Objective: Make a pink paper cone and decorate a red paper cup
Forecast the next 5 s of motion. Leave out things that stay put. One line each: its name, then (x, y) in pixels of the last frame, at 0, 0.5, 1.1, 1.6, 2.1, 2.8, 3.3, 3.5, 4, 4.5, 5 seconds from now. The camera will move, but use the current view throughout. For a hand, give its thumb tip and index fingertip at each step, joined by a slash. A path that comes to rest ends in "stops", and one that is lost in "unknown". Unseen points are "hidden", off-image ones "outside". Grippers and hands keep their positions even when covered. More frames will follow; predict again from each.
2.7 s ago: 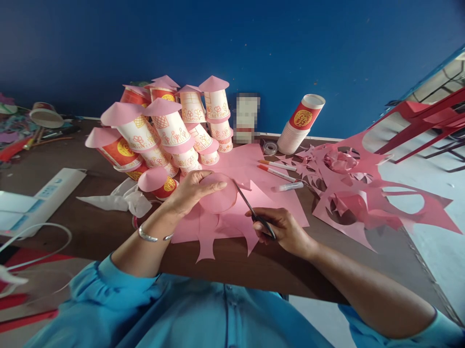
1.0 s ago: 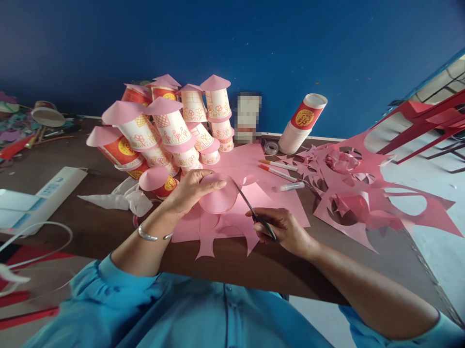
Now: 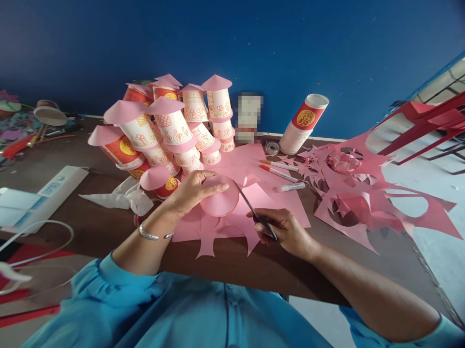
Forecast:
left hand: (231, 186)/(204, 190) (234, 192)/(215, 197) (233, 187)/(220, 190) (232, 188)/(205, 193) (232, 189)/(207, 191) (236, 190)/(212, 199) (236, 189)/(226, 198) (236, 188)/(231, 194) (235, 188)/(214, 199) stops

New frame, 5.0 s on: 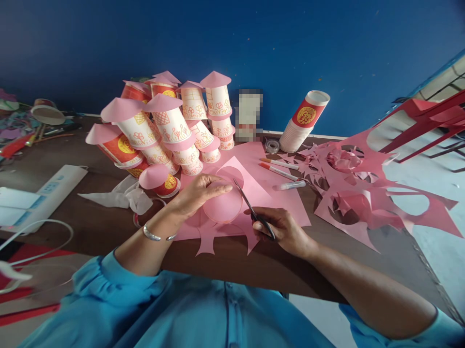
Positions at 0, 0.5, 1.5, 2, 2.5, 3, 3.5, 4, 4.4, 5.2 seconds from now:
black-handled scissors: (252, 211) (252, 211) (266, 196) (269, 192) (270, 190) (269, 190) (268, 192) (262, 185) (255, 172) (416, 179)
pink paper circle: (223, 201) (222, 201) (236, 206) (244, 202) (246, 200) (238, 187) (234, 179) (218, 163) stops
pink paper sheet with cutouts: (243, 215) (243, 215) (243, 215) (243, 215) (243, 215) (243, 215) (243, 215) (243, 215) (246, 210) (349, 188)
left hand: (236, 188)/(213, 198) (235, 187)/(216, 198) (242, 185)/(221, 198) (229, 173)/(233, 187) (247, 200)/(243, 198) (238, 186)/(224, 197) (233, 179)/(227, 185) (216, 165)/(214, 167) (217, 166)/(214, 169) (217, 166)/(208, 173)
right hand: (249, 224)/(251, 224) (251, 223)/(256, 232) (251, 217)/(255, 202) (256, 211)/(261, 200) (256, 210)/(262, 197) (257, 206)/(259, 195) (256, 207)/(259, 194) (262, 197)/(260, 184) (255, 184)/(253, 174) (386, 169)/(395, 179)

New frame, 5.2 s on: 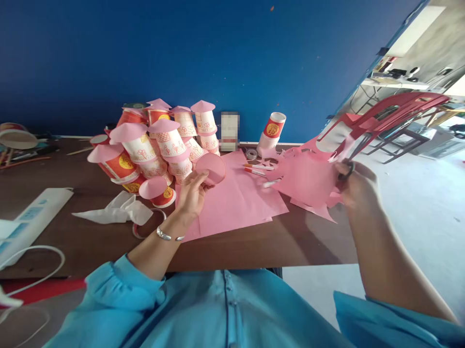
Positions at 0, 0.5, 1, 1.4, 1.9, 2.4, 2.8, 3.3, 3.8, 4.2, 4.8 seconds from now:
black-handled scissors: (344, 166) (312, 167) (240, 179) (240, 179) (242, 179) (238, 181) (237, 183) (232, 186) stops
pink paper circle: (211, 169) (219, 176) (220, 179) (224, 185) (221, 168) (215, 167) (209, 163) (215, 166) stops
pink paper sheet with cutouts: (307, 177) (285, 185) stops
left hand: (212, 172)/(204, 179) (221, 178)/(214, 179) (227, 183)/(222, 179) (227, 183)/(225, 184) (226, 166)/(220, 171) (218, 165)/(213, 170) (213, 161)/(209, 170) (217, 165)/(215, 172) (218, 165)/(214, 176) (218, 165)/(211, 175) (218, 165)/(216, 172)
right hand: (327, 162)/(334, 168) (312, 177)/(313, 170) (228, 187)/(235, 178) (230, 189)/(235, 181) (232, 184)/(234, 182) (229, 189)/(233, 184) (230, 190)/(230, 186) (228, 196)/(226, 192) stops

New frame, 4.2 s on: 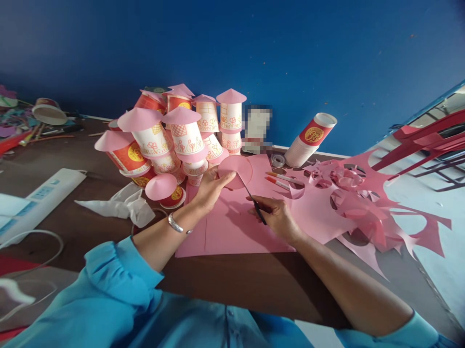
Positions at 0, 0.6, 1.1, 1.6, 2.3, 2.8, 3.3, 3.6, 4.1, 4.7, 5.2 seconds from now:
black-handled scissors: (252, 198) (252, 198) (252, 199) (252, 199) (264, 191) (275, 202) (283, 201) stops
pink paper circle: (235, 171) (236, 171) (236, 173) (237, 173) (231, 165) (245, 188) (249, 196) (247, 209) (250, 217) (250, 223) (250, 223)
white glue stick: hidden hidden hidden hidden hidden hidden hidden hidden hidden (294, 202) (288, 190)
left hand: (239, 172)/(228, 182) (240, 171)/(235, 178) (238, 173)/(232, 182) (240, 174)/(232, 183) (236, 168)/(230, 172) (239, 184)/(241, 182) (244, 187)/(246, 190) (238, 180)/(249, 175) (244, 189)/(253, 187) (249, 199)/(255, 201) (250, 193)/(254, 187)
right hand: (246, 208)/(243, 201) (248, 208)/(243, 200) (247, 209)/(243, 200) (247, 209)/(243, 200) (270, 200)/(267, 189) (283, 206)/(276, 186) (266, 191)/(263, 189) (248, 208)/(257, 204) (253, 207)/(254, 208) (292, 200)/(294, 202) (281, 185)/(276, 179)

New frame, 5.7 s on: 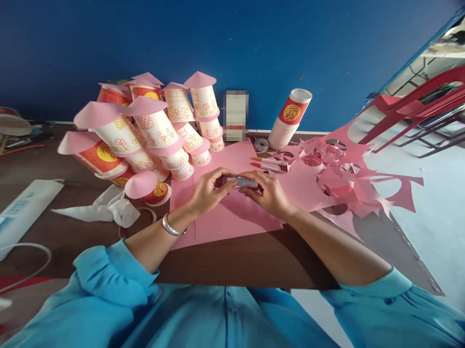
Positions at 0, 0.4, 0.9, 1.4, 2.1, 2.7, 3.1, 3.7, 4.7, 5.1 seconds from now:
pink paper circle: (235, 207) (235, 207) (235, 207) (235, 207) (235, 207) (235, 207) (235, 207) (235, 207) (223, 207) (224, 208)
white glue stick: (244, 182) (248, 174) (252, 169) (242, 177) (242, 180) (245, 180) (242, 183) (245, 185) (232, 197) (233, 198)
translucent glue stick cap: (231, 180) (228, 174) hidden hidden hidden hidden hidden (221, 175) stops
left hand: (240, 182)/(236, 181) (231, 172)/(230, 174) (222, 177)/(230, 167) (238, 181)/(233, 177) (241, 184)/(236, 181) (241, 183)/(238, 180) (240, 186)/(235, 183) (221, 205)/(223, 207) (222, 215)/(216, 220) (223, 213)/(218, 217)
right hand: (236, 189)/(234, 179) (248, 175)/(245, 170) (258, 168)/(255, 167) (248, 179)/(248, 182) (252, 172)/(256, 189) (258, 166)/(257, 193) (252, 173)/(258, 193) (238, 187)/(242, 185) (226, 200)/(228, 201) (229, 199)/(229, 198)

